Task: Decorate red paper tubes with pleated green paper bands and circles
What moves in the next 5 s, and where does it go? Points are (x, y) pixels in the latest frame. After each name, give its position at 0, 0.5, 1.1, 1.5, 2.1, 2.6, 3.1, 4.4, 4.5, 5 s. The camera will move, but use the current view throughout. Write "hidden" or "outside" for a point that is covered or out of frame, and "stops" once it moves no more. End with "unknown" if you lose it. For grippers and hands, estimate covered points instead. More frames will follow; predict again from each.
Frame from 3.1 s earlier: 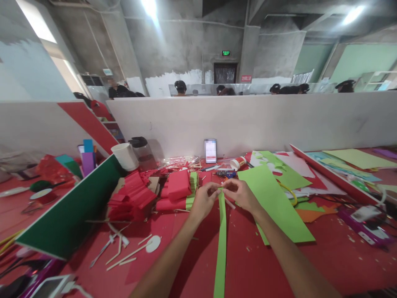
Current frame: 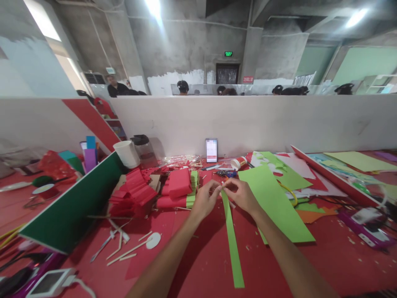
light green paper strip: (231, 236) (232, 238) (228, 240) (227, 241) (222, 241) (222, 233) (222, 232) (228, 234) stops

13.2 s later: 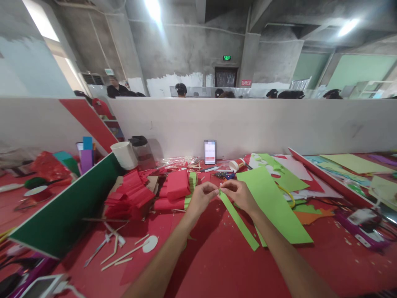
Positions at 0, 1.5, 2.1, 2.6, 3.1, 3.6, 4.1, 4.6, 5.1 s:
light green paper strip: (238, 219) (227, 226) (225, 228) (219, 218) (220, 217) (219, 216) (220, 217) (217, 223) (222, 215)

